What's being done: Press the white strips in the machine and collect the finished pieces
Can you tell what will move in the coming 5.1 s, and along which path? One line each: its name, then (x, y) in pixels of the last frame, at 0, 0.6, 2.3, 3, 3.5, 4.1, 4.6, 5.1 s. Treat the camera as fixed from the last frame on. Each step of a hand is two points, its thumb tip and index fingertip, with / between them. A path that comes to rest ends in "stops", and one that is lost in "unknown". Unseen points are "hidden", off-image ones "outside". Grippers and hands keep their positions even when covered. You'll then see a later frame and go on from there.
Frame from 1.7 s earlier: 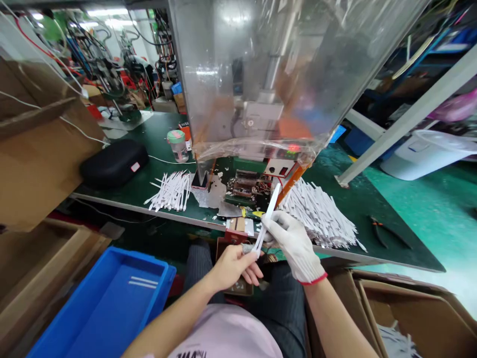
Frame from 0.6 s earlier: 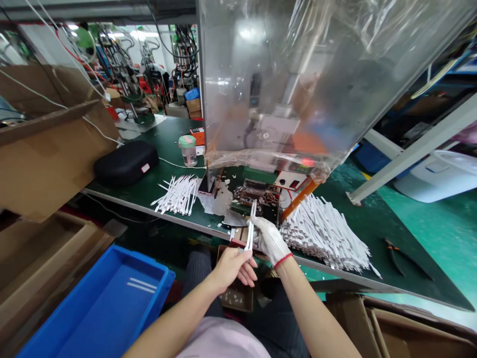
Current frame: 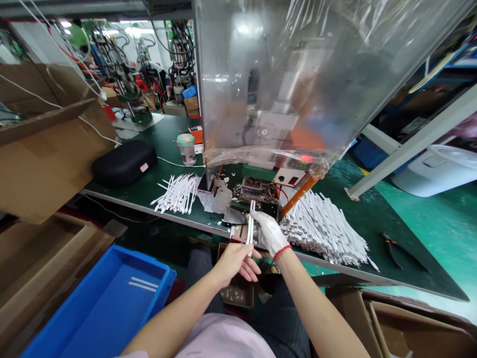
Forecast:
pair of white strips: (250, 225) (250, 227) (220, 278) (176, 195) hidden hidden hidden hidden
pair of white strips: hidden hidden hidden hidden (345, 204) (391, 186) (286, 248) (269, 241)
left hand: (257, 242)/(259, 259) (256, 239)/(260, 259) (200, 313)/(194, 341) (180, 198)/(173, 197) (182, 230)/(174, 243) unknown
right hand: (249, 211)/(250, 216) (249, 200)/(250, 205) (309, 221)/(309, 234) (331, 215)/(335, 221) (341, 212)/(340, 215) (384, 186)/(380, 198) (281, 248)/(281, 251) (270, 232)/(268, 237)

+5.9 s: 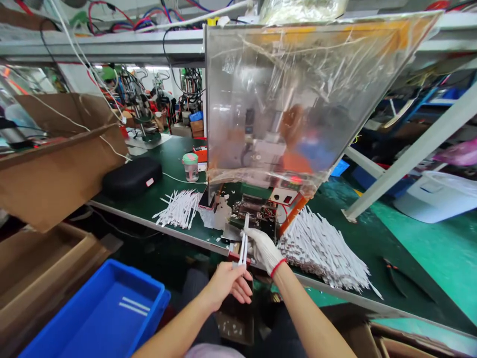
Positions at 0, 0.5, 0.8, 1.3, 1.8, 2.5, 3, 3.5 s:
pair of white strips: (244, 241) (244, 239) (245, 241) (244, 242) (246, 241) (246, 242) (263, 267) (213, 259)
left hand: (248, 262)/(250, 277) (248, 260)/(248, 278) (249, 260)/(251, 277) (247, 251)/(254, 275) (251, 253)/(252, 272) (250, 256)/(254, 276) (250, 294)/(237, 309) (209, 290)/(210, 308)
right hand: (243, 229)/(242, 233) (243, 227)/(244, 231) (243, 226)/(243, 230) (241, 220)/(242, 223) (242, 218)/(243, 222) unknown

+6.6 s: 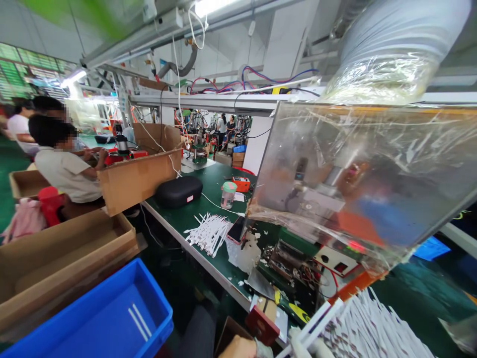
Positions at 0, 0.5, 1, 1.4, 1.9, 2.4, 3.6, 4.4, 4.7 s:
pair of white strips: (307, 331) (301, 332) (289, 334) (274, 299) (273, 296) (273, 297) (273, 302) (275, 322) outside
left hand: outside outside outside (278, 339)/(275, 352) (276, 330)/(269, 357) (275, 332)/outside (279, 315)/(278, 357) outside outside

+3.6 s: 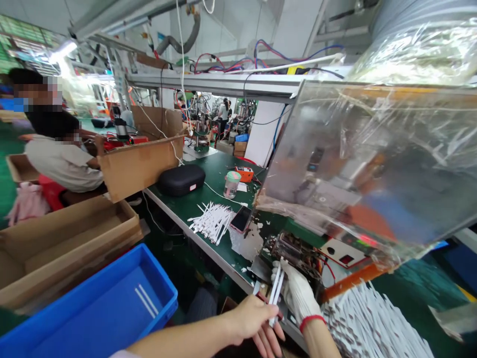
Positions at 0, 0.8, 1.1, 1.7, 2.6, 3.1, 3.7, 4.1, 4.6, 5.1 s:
pair of white strips: (277, 288) (278, 307) outside (223, 249) hidden hidden hidden hidden hidden hidden
pair of white strips: hidden hidden hidden hidden hidden (451, 318) (315, 291) (291, 296) (276, 281) (276, 280)
left hand: (282, 300)/(280, 338) (275, 341)/(261, 357) outside (216, 269)/(214, 281) (209, 270)/(201, 277) (269, 330)/(264, 336) (299, 330)/(286, 338) (289, 335)/(282, 349) (279, 313)/(272, 330) (277, 309)/(270, 334)
right hand: (277, 259)/(276, 264) (285, 274)/(277, 276) unknown

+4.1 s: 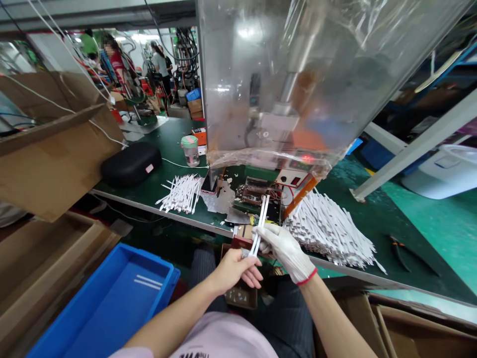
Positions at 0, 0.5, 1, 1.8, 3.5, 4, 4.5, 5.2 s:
pair of white strips: (260, 227) (247, 221) (247, 220) (246, 225) hidden (251, 250) (253, 248) (255, 246)
left hand: (261, 255)/(260, 265) (252, 244)/(251, 256) (250, 242)/(250, 260) (249, 235)/(254, 256) unknown
right hand: (255, 227)/(255, 236) (245, 219)/(243, 224) (245, 217)/(243, 222) (245, 202)/(245, 206) unknown

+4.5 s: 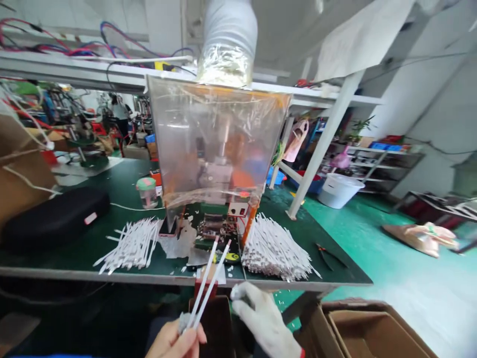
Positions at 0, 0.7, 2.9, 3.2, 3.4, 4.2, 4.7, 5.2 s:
pair of white strips: hidden hidden hidden (293, 218) (275, 244) (233, 258) (217, 261) (215, 258)
right hand: (237, 297)/(235, 303) (225, 291)/(225, 310) unknown

